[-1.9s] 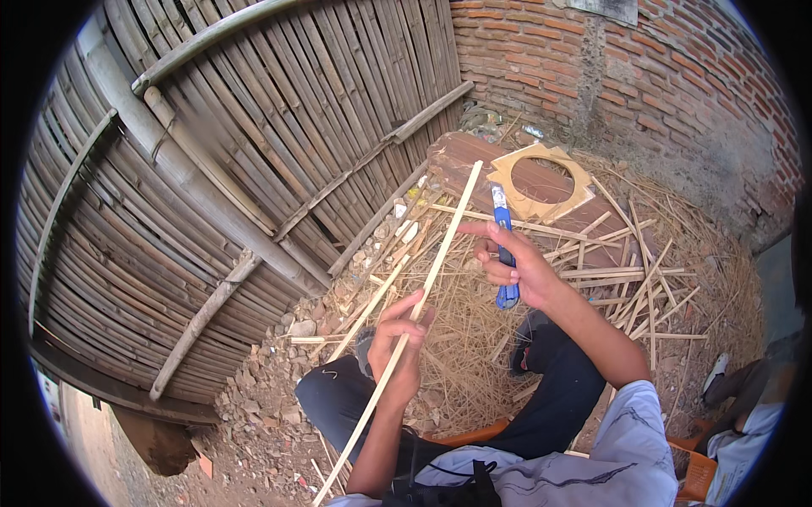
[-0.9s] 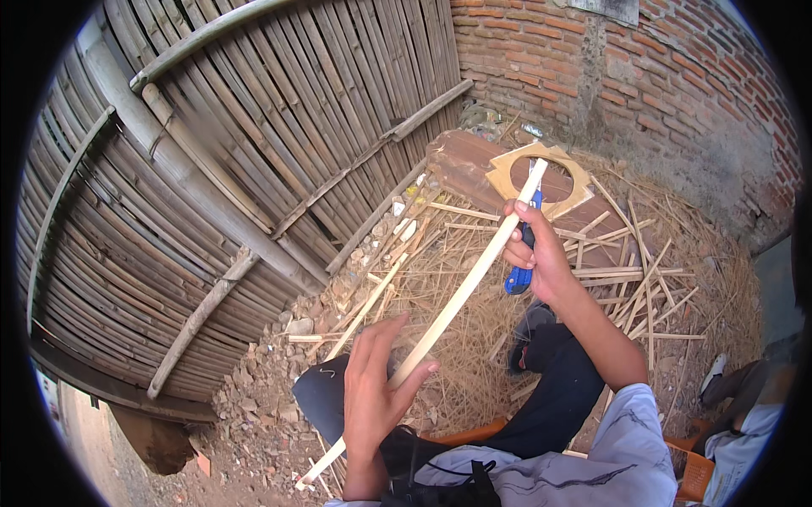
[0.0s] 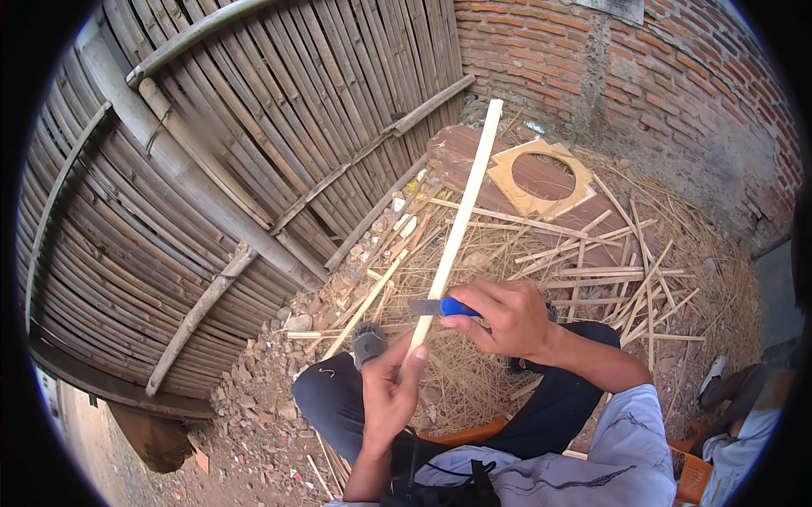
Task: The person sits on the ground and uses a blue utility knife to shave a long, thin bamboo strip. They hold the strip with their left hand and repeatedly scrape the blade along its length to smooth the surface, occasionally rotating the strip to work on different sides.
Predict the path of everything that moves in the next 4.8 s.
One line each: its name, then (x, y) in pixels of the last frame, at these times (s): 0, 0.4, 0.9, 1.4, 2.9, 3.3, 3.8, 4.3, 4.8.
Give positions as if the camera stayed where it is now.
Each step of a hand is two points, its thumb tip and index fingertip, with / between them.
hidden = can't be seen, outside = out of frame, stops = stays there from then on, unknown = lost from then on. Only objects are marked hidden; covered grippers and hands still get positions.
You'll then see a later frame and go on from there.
long thin bamboo strip: (441, 275) (442, 276) (439, 283) (434, 325) (427, 328) (418, 298) (432, 294) (420, 308) (430, 290)
blue utility knife: (457, 307) (456, 305) (456, 304) (526, 198) (580, 164) (460, 292) (467, 277) (455, 297) (439, 319)
left hand: (422, 352)/(422, 328) (421, 353)/(431, 335) (416, 362)/(427, 349) (409, 387)/(422, 375) (400, 395)/(403, 383) (406, 367)/(402, 350) (414, 369)/(414, 355) (404, 370)/(419, 360) (415, 361)/(427, 349)
right hand: (446, 323)/(453, 295) (447, 323)/(454, 296) (451, 309)/(461, 283) (523, 191)/(533, 184) (560, 161)/(565, 168) (453, 303)/(462, 279) (465, 276)/(475, 257) (447, 308)/(456, 287) (438, 323)/(445, 301)

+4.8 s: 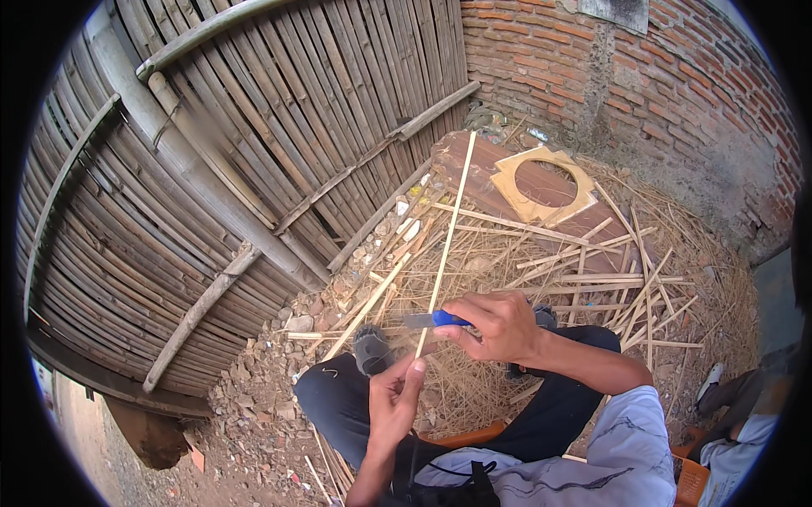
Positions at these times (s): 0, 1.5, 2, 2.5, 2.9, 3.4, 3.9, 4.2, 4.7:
long thin bamboo strip: (435, 292) (422, 339) (410, 326) (439, 328) (433, 314) (429, 298) (431, 300) (424, 339) (426, 303)
blue utility knife: (444, 319) (543, 186) (519, 216) (525, 234) (499, 240) (442, 322) (449, 310) (536, 214) (440, 325)
left hand: (420, 361)/(431, 350) (404, 394)/(406, 383) (401, 372)/(393, 355) (430, 370)/(416, 344) (428, 348)/(421, 330) (423, 341)/(419, 330) (421, 344)/(421, 331) (412, 379)/(416, 372) (415, 347)/(423, 339)
right hand: (444, 322)/(451, 301) (530, 185)/(535, 186) (498, 227)/(506, 208) (489, 242)/(481, 244) (488, 255)/(488, 248) (439, 335)/(443, 313) (447, 318)/(453, 297) (513, 222)/(522, 214) (435, 339)/(441, 317)

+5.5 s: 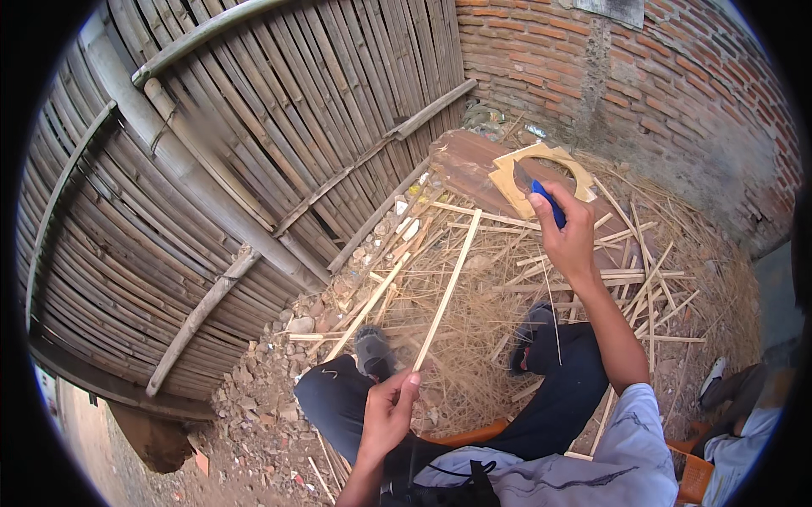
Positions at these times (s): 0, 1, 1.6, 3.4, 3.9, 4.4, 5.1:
long thin bamboo strip: (430, 337) (428, 342) (413, 328) (412, 336) (417, 314) (420, 323) (410, 347)
blue utility knife: (543, 198) (521, 203) (435, 318) (525, 221) (438, 319) (467, 272) (519, 215)
left hand: (414, 375)/(425, 364) (414, 380)/(416, 369) (412, 355)/(410, 342) (409, 353)/(399, 341) (418, 345)/(408, 335) (418, 350)/(410, 343) (404, 371)/(407, 370)
right hand: (524, 201)/(526, 196) (510, 204)/(517, 199) (433, 329)/(437, 311) (495, 229)/(502, 203) (434, 334)/(440, 310) (457, 287)/(465, 267) (505, 214)/(512, 209)

